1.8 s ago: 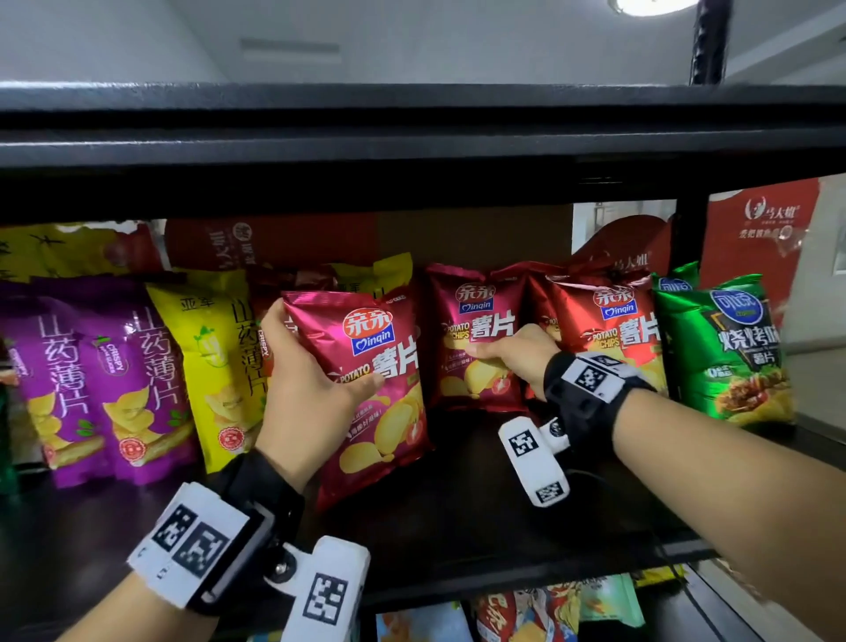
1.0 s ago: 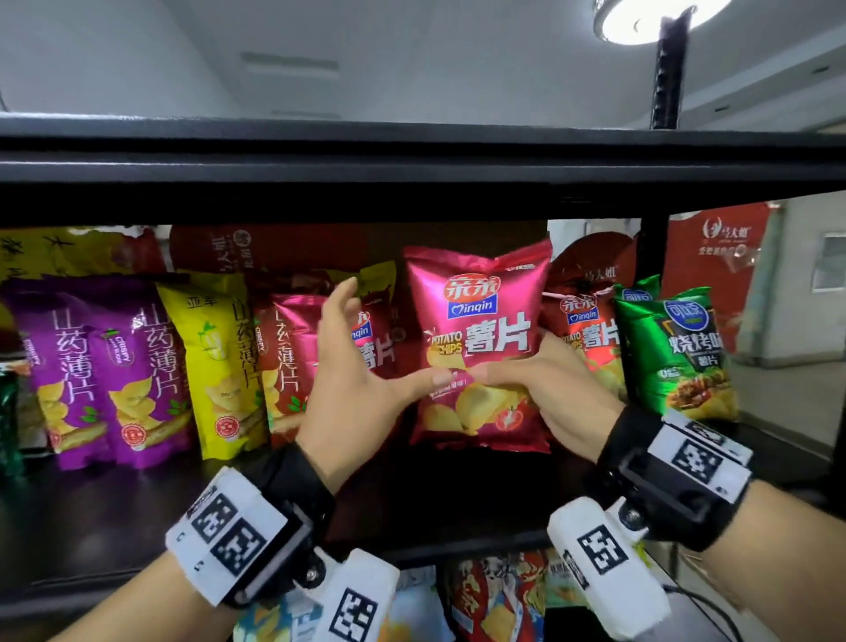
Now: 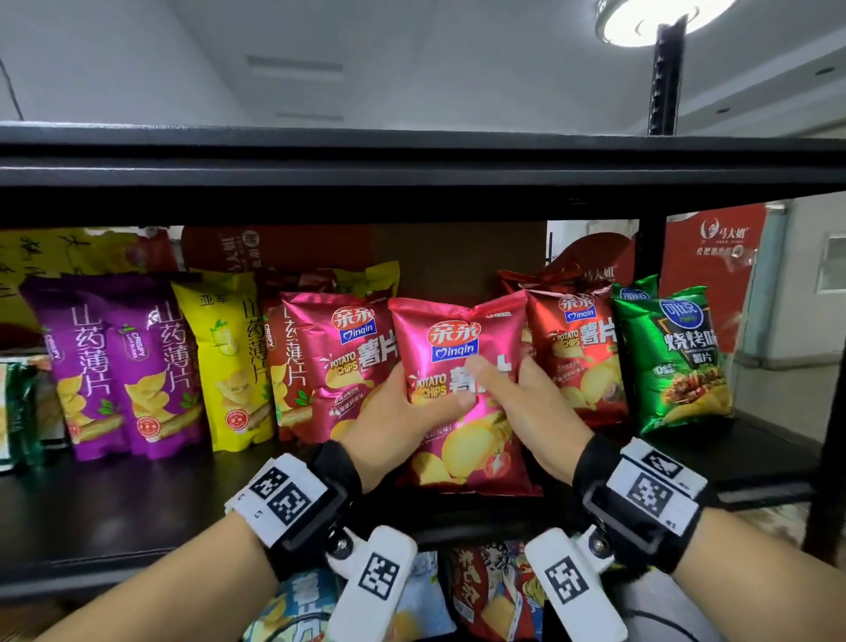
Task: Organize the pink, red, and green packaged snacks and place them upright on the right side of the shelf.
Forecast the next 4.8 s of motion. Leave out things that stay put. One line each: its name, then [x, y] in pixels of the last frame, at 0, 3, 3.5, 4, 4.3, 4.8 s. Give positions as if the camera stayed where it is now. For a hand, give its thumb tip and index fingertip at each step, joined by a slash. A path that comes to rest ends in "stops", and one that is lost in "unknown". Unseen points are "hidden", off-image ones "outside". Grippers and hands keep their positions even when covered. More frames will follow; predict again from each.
pink Qinqin potato chip bag: [460, 394] [496, 344] [502, 342] [435, 359] [478, 335] [445, 345]
left hand: [478, 393]/[453, 361] [541, 393]/[474, 324] [469, 380]/[433, 303] [454, 380]/[423, 332] [397, 352]/[342, 301] [381, 397]/[317, 340]
right hand: [467, 356]/[460, 347] [518, 349]/[528, 290] [487, 385]/[489, 328] [454, 390]/[460, 334] [466, 374]/[476, 343] [437, 370]/[464, 355]

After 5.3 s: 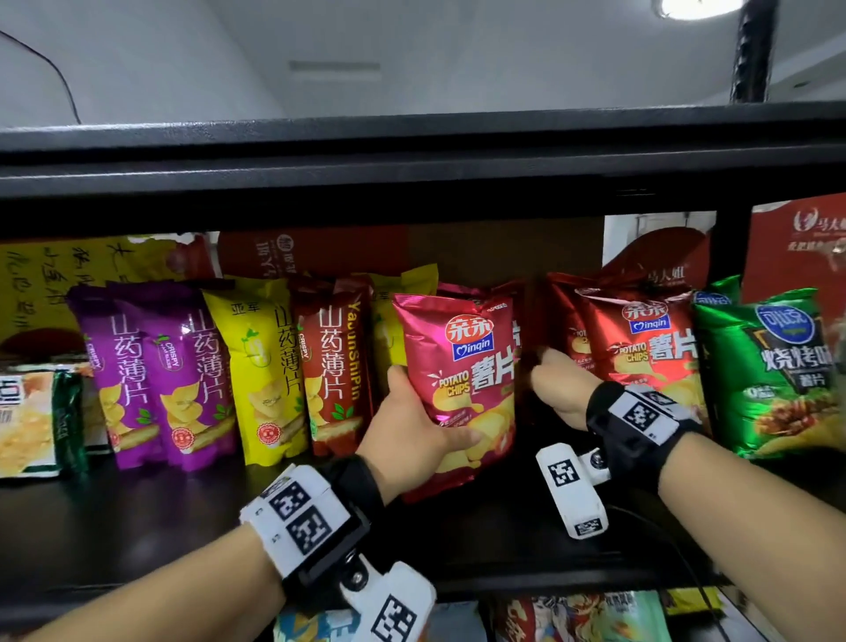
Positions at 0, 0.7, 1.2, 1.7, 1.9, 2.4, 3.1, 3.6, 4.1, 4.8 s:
pink Qinqin potato chip bag: [460, 387] [491, 379] [492, 379] [510, 377] stops
red Qinqin potato chip bag: [645, 355] [644, 373] [610, 385] [648, 375] [614, 435] [570, 442] [633, 369] [729, 378] [763, 367] [665, 403]
left hand: [478, 437]/[427, 379] [502, 403]/[443, 363] [478, 376]/[426, 330] [638, 372]/[527, 301] [618, 361]/[579, 324] [545, 337]/[544, 336] [555, 394]/[535, 290] [687, 410]/[688, 321] [711, 390]/[685, 275] [695, 397]/[626, 310]
right hand: [509, 380]/[506, 360] [627, 355]/[684, 347] [583, 379]/[618, 371] [603, 408]/[635, 342] [622, 368]/[609, 335] [631, 302]/[588, 358] [651, 328]/[610, 326] [788, 284]/[734, 235] [769, 401]/[748, 296] [764, 259]/[695, 330]

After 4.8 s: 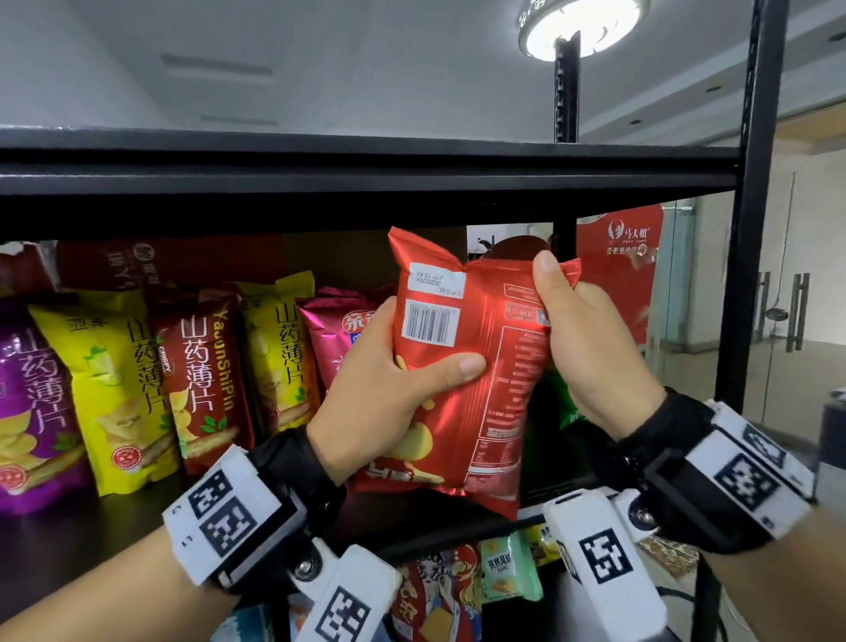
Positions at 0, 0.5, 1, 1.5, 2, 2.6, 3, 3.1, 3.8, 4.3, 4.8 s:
red Qinqin potato chip bag: [469, 373] [499, 343] [498, 393] [439, 375] [452, 369] [288, 370] [332, 387] [348, 391] [416, 382] [423, 378] [436, 382]
red Qinqin potato chip bag: [445, 303] [445, 303] [445, 303] [445, 303] [445, 303] [445, 303] [445, 303] [445, 303] [467, 332] [467, 336] [480, 332]
left hand: [486, 366]/[447, 302] [487, 380]/[458, 292] [412, 466]/[462, 376] [454, 460]/[415, 339] [396, 437]/[387, 361] [371, 390]/[364, 342] [356, 399]/[357, 364] [367, 406]/[358, 370] [418, 419]/[349, 354] [419, 417]/[326, 344] [433, 398]/[299, 318]
right hand: [532, 257]/[506, 316] [486, 347]/[456, 345] [525, 369]/[505, 364] [496, 340]/[476, 322] [443, 372]/[456, 340] [397, 400]/[423, 318] [367, 434]/[398, 374] [378, 438]/[401, 380] [462, 350]/[469, 344] [446, 362]/[454, 347] [460, 350]/[468, 342]

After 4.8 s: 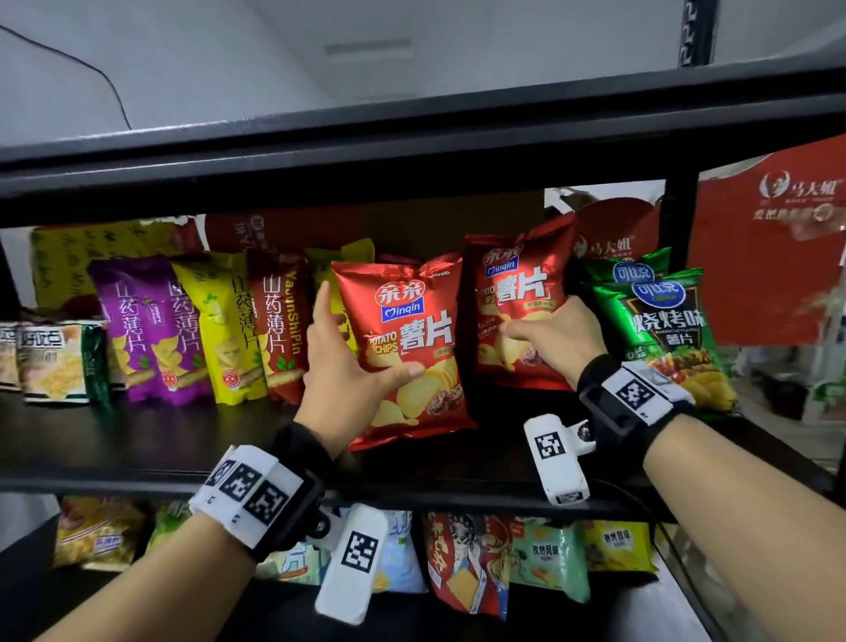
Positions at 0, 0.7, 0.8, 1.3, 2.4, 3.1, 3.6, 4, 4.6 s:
red Qinqin potato chip bag: [521, 307] [586, 365] [591, 363] [576, 373] [659, 355] [673, 331] [593, 319] [844, 391] [690, 342]
left hand: [430, 367]/[329, 281] [579, 303]/[548, 296] [572, 302]/[553, 304] [493, 274]/[538, 310] [605, 396]/[622, 297] [582, 252]/[552, 209] [558, 253]/[497, 203] [704, 423]/[672, 340] [649, 429]/[569, 272]
right hand: [499, 324]/[520, 318] [572, 321]/[561, 305] [575, 306]/[566, 302] [607, 279]/[574, 320] [624, 278]/[607, 297] [624, 323]/[602, 277] [623, 310]/[580, 355] [623, 335]/[572, 356] [626, 326]/[632, 268]

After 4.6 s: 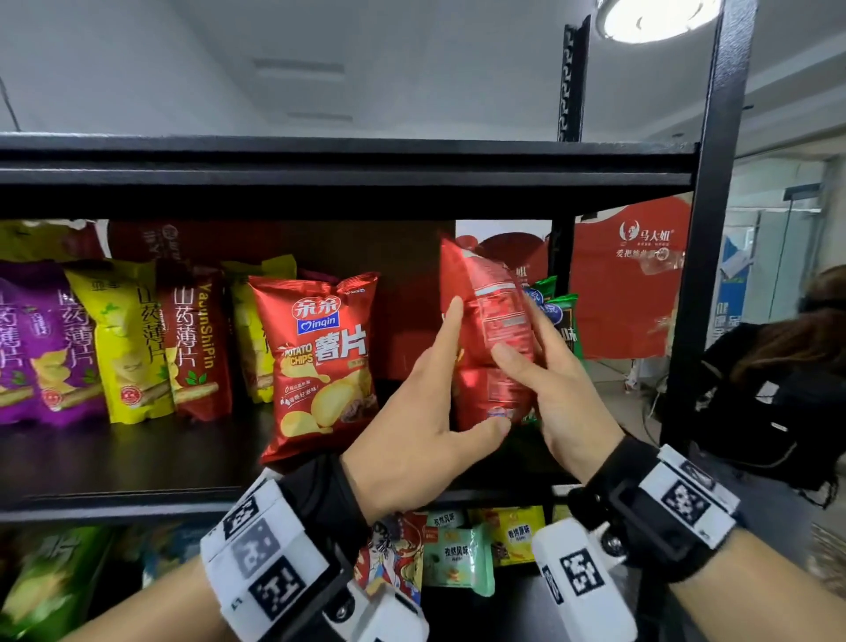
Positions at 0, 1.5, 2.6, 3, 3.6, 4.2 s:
red Qinqin potato chip bag: [317, 363] [317, 363] [312, 358] [379, 341] [416, 342] [415, 298]
red Qinqin potato chip bag: [489, 338] [379, 349] [396, 316] [440, 283] stops
green Copico barbecue chip bag: [560, 328] [560, 328] [560, 328] [560, 328] [540, 360] [529, 372]
left hand: [511, 417]/[456, 292] [444, 364]/[445, 344] [335, 376]/[267, 305] [401, 363]/[345, 299] [427, 357]/[370, 302] [447, 348]/[381, 271]
right hand: [502, 338]/[512, 292] [438, 404]/[439, 349] [411, 349]/[432, 337] [438, 343]/[440, 334] [521, 335]/[574, 337] [506, 347]/[532, 364]

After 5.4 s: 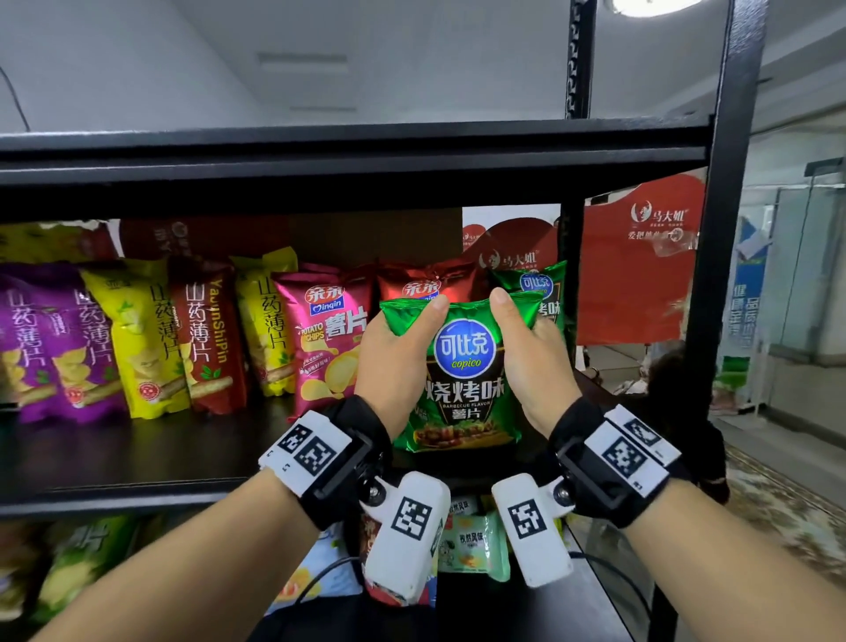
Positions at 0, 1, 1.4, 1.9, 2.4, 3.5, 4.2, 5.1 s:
green Copico barbecue chip bag: [461, 372] [457, 369] [452, 361] [454, 363] [456, 365] [472, 328] [453, 334] [514, 326]
left hand: [441, 299]/[451, 317] [468, 386]/[452, 343] [464, 410]/[446, 364] [460, 408]/[440, 363] [457, 427]/[436, 367] [467, 383]/[459, 297] [428, 270]/[422, 275] [467, 354]/[467, 287]
right hand: [491, 287]/[486, 331] [468, 350]/[461, 335] [456, 394]/[457, 363] [459, 394]/[455, 365] [459, 405]/[460, 364] [512, 314]/[456, 346] [477, 275]/[452, 275] [491, 307]/[452, 324]

